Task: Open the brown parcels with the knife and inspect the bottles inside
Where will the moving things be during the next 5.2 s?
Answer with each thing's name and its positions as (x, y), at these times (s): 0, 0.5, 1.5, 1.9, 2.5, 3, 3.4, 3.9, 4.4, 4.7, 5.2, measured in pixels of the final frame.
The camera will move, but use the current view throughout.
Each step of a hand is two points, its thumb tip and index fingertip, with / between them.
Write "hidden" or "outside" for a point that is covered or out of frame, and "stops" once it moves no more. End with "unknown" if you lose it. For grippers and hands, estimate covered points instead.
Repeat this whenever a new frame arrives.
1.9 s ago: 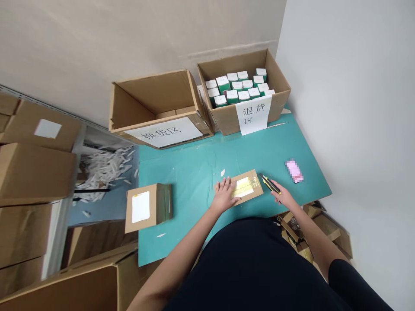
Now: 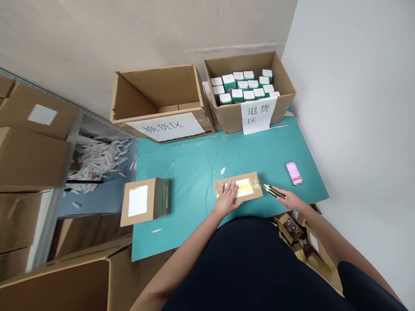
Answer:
yellow and black utility knife: (275, 192) (277, 197) (271, 190) (273, 190) (271, 192) (276, 195) (283, 196) (280, 180) (277, 178) (270, 189) (270, 189)
left hand: (240, 202)/(239, 184) (240, 202)/(239, 186) (241, 201)/(239, 186) (241, 201)/(239, 186) (241, 202)/(239, 187) (241, 201)/(239, 188) (241, 201)/(239, 186) (240, 203)/(238, 185) (233, 206)/(237, 197) (234, 204)/(240, 195) (237, 202)/(240, 195)
right hand: (277, 199)/(273, 186) (278, 203)/(275, 192) (273, 196)/(271, 185) (273, 195)/(272, 184) (273, 197)/(271, 186) (277, 202)/(274, 190) (283, 202)/(282, 191) (280, 186)/(282, 180) (276, 180)/(278, 174) (249, 188)/(243, 179) (247, 187)/(240, 178)

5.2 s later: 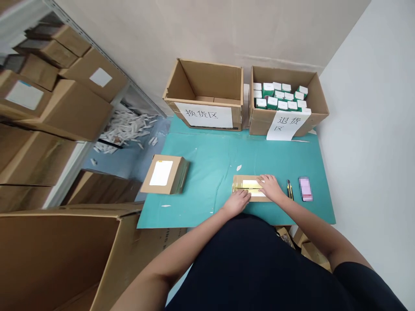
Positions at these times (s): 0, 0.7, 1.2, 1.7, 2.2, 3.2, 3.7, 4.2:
left hand: (248, 201)/(252, 196) (248, 201)/(250, 196) (248, 199)/(251, 197) (249, 205)/(252, 202) (248, 191)/(249, 192) (236, 194)/(238, 186) (243, 194)/(247, 183) (241, 192)/(247, 178)
right hand: (260, 190)/(256, 179) (260, 182)/(255, 178) (261, 170)/(259, 167) (261, 161)/(259, 157) (260, 187)/(260, 187) (262, 191)/(256, 191) unknown

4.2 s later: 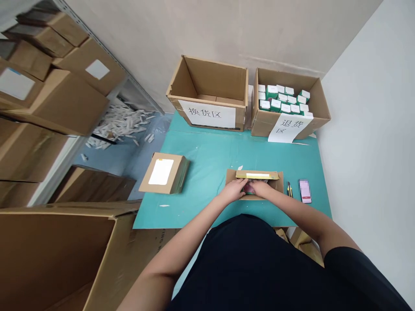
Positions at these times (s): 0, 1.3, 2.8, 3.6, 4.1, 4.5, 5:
long brown parcel with yellow tape: (257, 186) (256, 188) (253, 170) (255, 173) stops
green and white bottle box: hidden (258, 185) (274, 179) (249, 195) (242, 196) stops
left hand: (243, 193)/(249, 179) (237, 181)/(242, 178) (235, 169)/(232, 157) (246, 202)/(242, 188) (243, 203)/(239, 190) (245, 205)/(241, 185) (246, 206)/(243, 185)
right hand: (253, 191)/(246, 184) (247, 191)/(239, 183) (273, 194)/(281, 166) (250, 204)/(255, 182) (243, 201)/(242, 189) (244, 202)/(240, 189) (244, 203)/(239, 191)

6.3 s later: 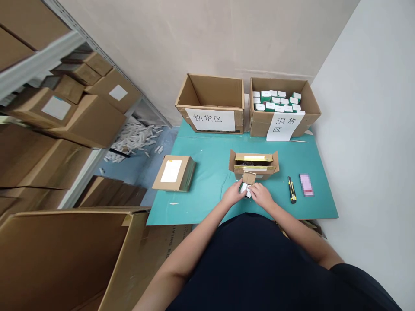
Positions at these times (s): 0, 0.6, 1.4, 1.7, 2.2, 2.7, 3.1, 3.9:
green and white bottle box: (247, 188) (245, 189) (243, 188) (241, 187) (239, 184) (243, 184) stops
pale blue bottle: hidden (246, 190) (244, 191) (242, 189) (254, 178) (260, 179) (267, 184) (262, 187)
left hand: (245, 192)/(244, 179) (238, 184)/(237, 188) (238, 185)/(237, 189) (237, 184)/(235, 189) (235, 183)/(233, 182) (256, 197)/(255, 174) (267, 202)/(261, 179) (260, 200)/(263, 184)
right hand: (250, 192)/(247, 189) (253, 192)/(252, 192) (248, 192)/(243, 188) (247, 192)/(242, 186) (260, 177)/(257, 160) (272, 172)/(269, 152) (287, 174)/(274, 151) (275, 172)/(270, 155)

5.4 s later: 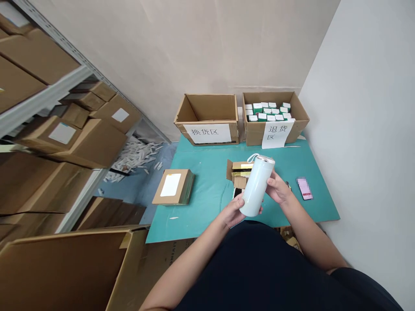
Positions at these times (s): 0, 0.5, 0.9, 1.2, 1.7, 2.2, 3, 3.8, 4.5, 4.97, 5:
pale blue bottle: (257, 186) (256, 186) (255, 185) (255, 183) (253, 189) (246, 189) (246, 208) (248, 208) (241, 192) (242, 196) (242, 196)
left hand: (243, 201)/(259, 193) (243, 201)/(261, 193) (245, 202)/(257, 191) (252, 203)/(250, 185) (237, 195)/(254, 198) (235, 205)/(247, 195) (235, 225)/(242, 208) (241, 194)/(236, 184) (238, 192)/(237, 191) (237, 193)/(237, 195) (237, 193)/(237, 196)
right hand: (266, 180)/(258, 168) (264, 181)/(257, 171) (262, 181)/(256, 168) (259, 182)/(256, 166) (260, 187)/(255, 172) (254, 183)/(255, 165) (251, 211)/(251, 184) (254, 217)/(252, 201) (246, 199)/(244, 184) (247, 203)/(242, 190) (246, 204)/(241, 190)

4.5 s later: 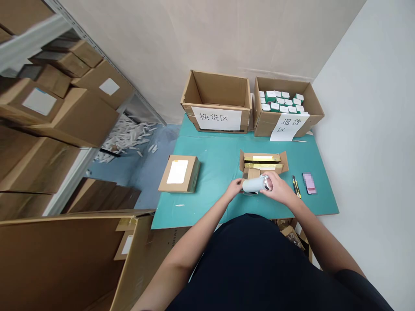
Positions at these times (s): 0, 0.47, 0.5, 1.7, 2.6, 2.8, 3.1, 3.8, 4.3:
left hand: (249, 183)/(247, 182) (248, 185)/(247, 186) (248, 185)/(247, 187) (248, 185)/(247, 182) (246, 191)/(249, 182) (245, 194)/(249, 185) (247, 193)/(250, 188) (247, 193)/(250, 191) (247, 193)/(250, 192)
right hand: (262, 191)/(260, 177) (261, 196)/(256, 182) (260, 196)/(256, 182) (257, 189)/(255, 182) (259, 184)/(256, 181) (257, 190)/(256, 184) (256, 193)/(255, 187) stops

